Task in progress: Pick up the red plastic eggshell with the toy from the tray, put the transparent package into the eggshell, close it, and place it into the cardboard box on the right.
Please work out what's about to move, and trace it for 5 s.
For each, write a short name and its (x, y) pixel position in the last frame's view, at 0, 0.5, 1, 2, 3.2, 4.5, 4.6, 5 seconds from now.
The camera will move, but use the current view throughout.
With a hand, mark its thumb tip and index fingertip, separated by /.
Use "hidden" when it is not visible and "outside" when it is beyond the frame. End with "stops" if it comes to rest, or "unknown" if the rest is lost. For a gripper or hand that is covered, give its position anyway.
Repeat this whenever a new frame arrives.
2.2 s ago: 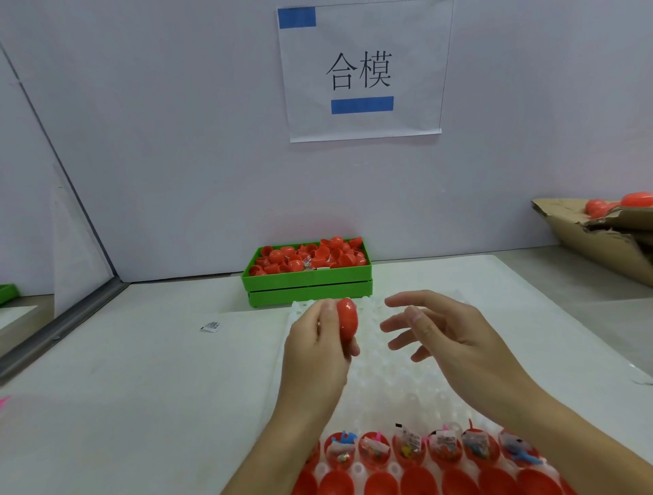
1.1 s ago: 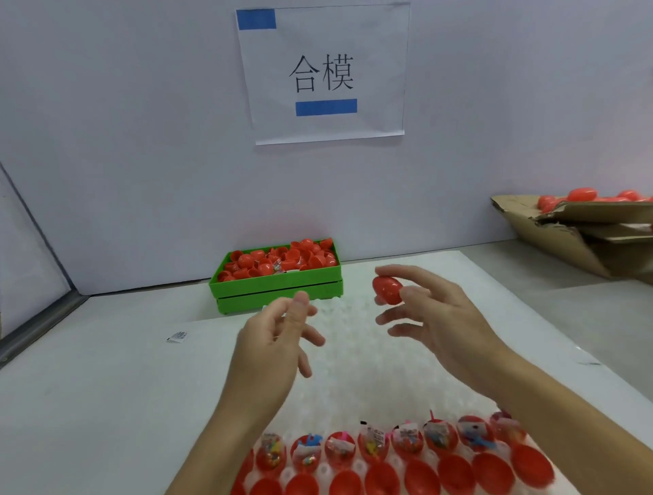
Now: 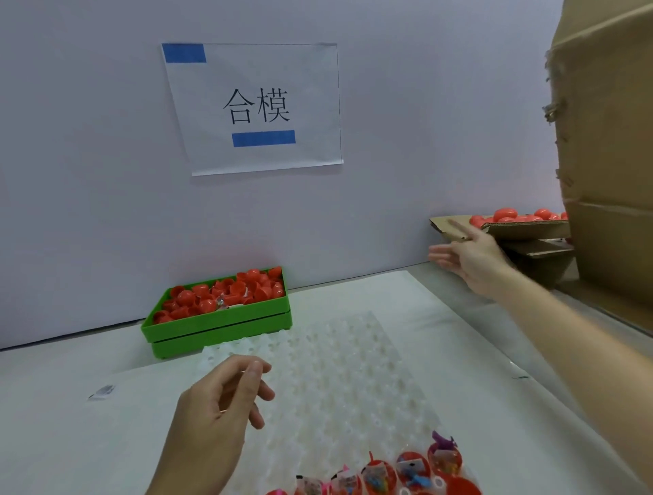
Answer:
red hinged plastic eggshell: (452, 474) (452, 474) (452, 474) (452, 474) (460, 475) (271, 374) (272, 376) (280, 387)
small purple toy: (443, 442) (443, 442) (443, 442) (443, 442) (444, 435) (293, 353) (292, 357) (299, 371)
left hand: (254, 366)/(273, 372) (209, 371)/(221, 378) (168, 368)/(184, 368) (216, 375)/(233, 383) (225, 371)/(241, 383) (270, 399)/(271, 373) (270, 399)/(272, 376) (275, 407)/(281, 383)
right hand: (452, 248)/(453, 218) (264, 373)/(248, 392) outside (430, 396)/(430, 413) (449, 494)/(434, 450) (294, 355)/(288, 354) (294, 348)/(287, 344) (293, 365)/(289, 364)

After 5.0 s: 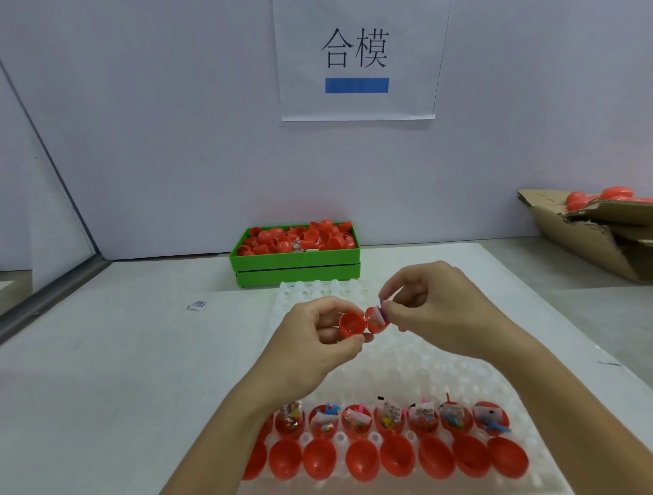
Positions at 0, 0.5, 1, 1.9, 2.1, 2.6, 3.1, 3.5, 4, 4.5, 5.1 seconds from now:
red hinged plastic eggshell: (363, 322) (363, 320) (359, 325) (363, 311) (361, 315) (358, 322) (356, 311) (351, 311) (355, 302) (353, 298) (353, 294)
small purple toy: (383, 311) (379, 292) (359, 321) (353, 309) (352, 317) (351, 323) hidden hidden hidden hidden hidden
left hand: (358, 338)/(365, 318) (360, 336)/(363, 314) (366, 338)/(372, 316) (356, 328)/(363, 306) (354, 334)/(362, 319) (356, 337)/(366, 327) (358, 326)/(360, 302) (350, 322)/(360, 302) (358, 318)/(351, 298) (361, 310)/(357, 281) (361, 306)/(354, 274)
right hand: (378, 305)/(376, 303) (384, 281)/(376, 282) (361, 308)/(355, 314) (381, 313)/(367, 302) (380, 320)/(367, 304) (371, 323)/(354, 309) (361, 322)/(349, 307) (357, 324)/(347, 302) (358, 317)/(349, 285) (358, 309)/(348, 286) (360, 300)/(352, 276)

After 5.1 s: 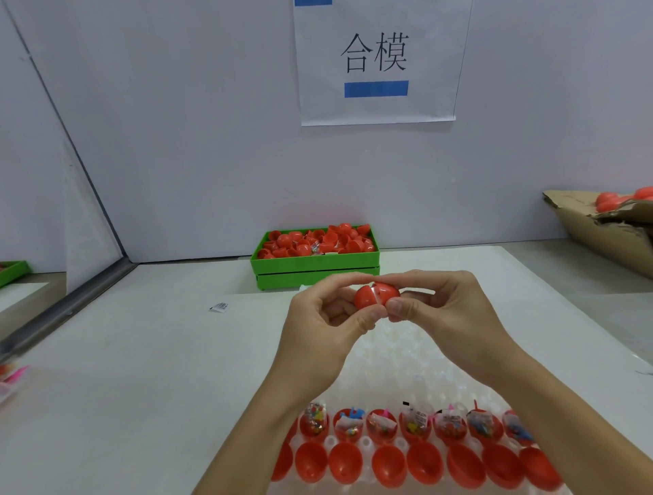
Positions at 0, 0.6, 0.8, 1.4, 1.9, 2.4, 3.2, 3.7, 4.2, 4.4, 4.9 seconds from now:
red hinged plastic eggshell: (377, 297) (380, 300) (377, 298) (378, 315) (389, 304) (383, 301) (382, 305) (386, 302) (379, 300) stops
small purple toy: hidden (374, 299) (374, 298) (382, 309) (390, 273) (395, 270) (387, 292) (396, 292) (381, 295) (385, 298) hidden
left hand: (386, 310)/(378, 277) (373, 308)/(370, 294) (372, 310)/(368, 295) (388, 323)/(382, 304) (390, 320)/(386, 299) (394, 323)/(384, 303) (402, 327)/(390, 306) (392, 316)/(386, 300) (392, 317)/(383, 290) (394, 310)/(385, 287) (392, 315)/(385, 275)
right hand: (384, 304)/(376, 279) (398, 293)/(381, 289) (395, 290)/(386, 270) (392, 304)/(378, 306) (401, 270)/(394, 267) (403, 264)/(407, 265) (389, 290)/(390, 295) (400, 299)/(385, 292) (381, 309)/(373, 283) stops

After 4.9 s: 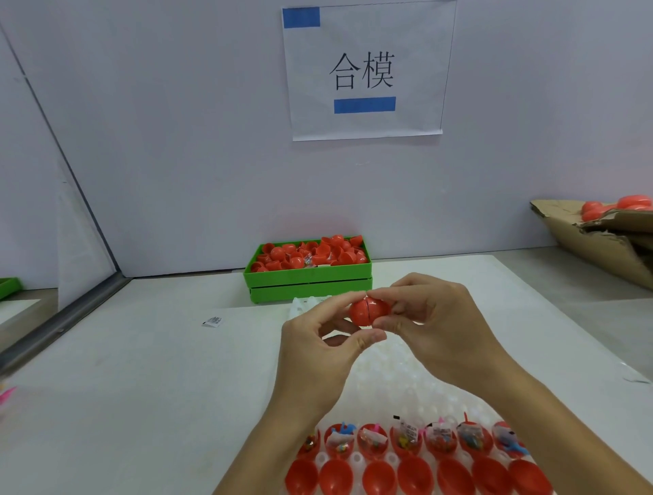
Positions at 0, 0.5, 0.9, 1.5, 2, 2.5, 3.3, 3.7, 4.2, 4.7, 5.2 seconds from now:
left hand: (380, 329)/(373, 289) (372, 331)/(366, 288) (364, 325)/(361, 290) (362, 323)/(362, 294) (346, 324)/(360, 295) (348, 318)/(362, 298) (363, 307)/(359, 292) (362, 308)/(360, 294) (361, 312)/(356, 286) (365, 322)/(361, 289) (362, 325)/(361, 293)
right hand: (374, 321)/(363, 292) (378, 320)/(364, 291) (375, 318)/(361, 294) (371, 316)/(363, 292) (371, 321)/(359, 299) (370, 317)/(361, 291) (366, 303)/(355, 297) (365, 297)/(355, 302) (370, 298)/(357, 298) (371, 304)/(357, 299) (368, 310)/(356, 301)

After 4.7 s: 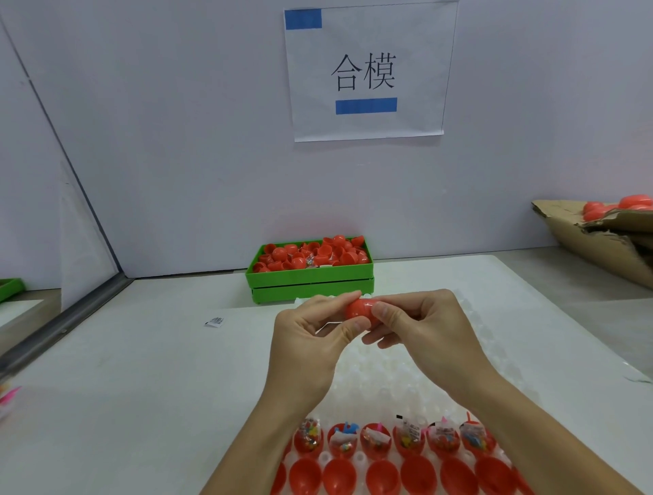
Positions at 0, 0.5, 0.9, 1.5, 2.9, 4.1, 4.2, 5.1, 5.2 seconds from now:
left hand: (368, 321)/(364, 289) (364, 325)/(364, 293) (365, 325)/(370, 294) (369, 323)/(360, 287) (382, 309)/(383, 293) (344, 295)/(362, 287) (345, 296)/(364, 291) (377, 319)/(371, 289) (369, 312)/(372, 294)
right hand: (374, 304)/(359, 299) (371, 309)/(359, 301) (373, 308)/(361, 300) (373, 309)/(361, 299) (371, 302)/(346, 300) (367, 312)/(357, 292) (367, 312)/(359, 291) (375, 308)/(363, 298) (372, 311)/(362, 301)

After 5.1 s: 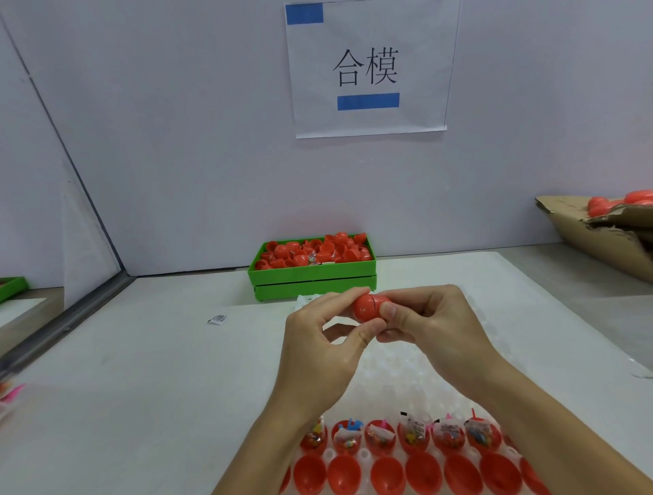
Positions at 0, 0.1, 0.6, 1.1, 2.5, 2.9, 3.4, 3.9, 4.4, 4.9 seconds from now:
red hinged plastic eggshell: (370, 307) (372, 307) (368, 307) (368, 309) (359, 305) (358, 308) (354, 310) (350, 313) (351, 315) (362, 306)
left hand: (381, 316)/(375, 285) (373, 309)/(376, 291) (352, 299)/(364, 286) (361, 310)/(373, 298) (362, 297)/(368, 279) (365, 309)/(373, 296) (356, 300)/(363, 296) (373, 310)/(374, 303) (360, 309)/(380, 293) (372, 320)/(367, 289)

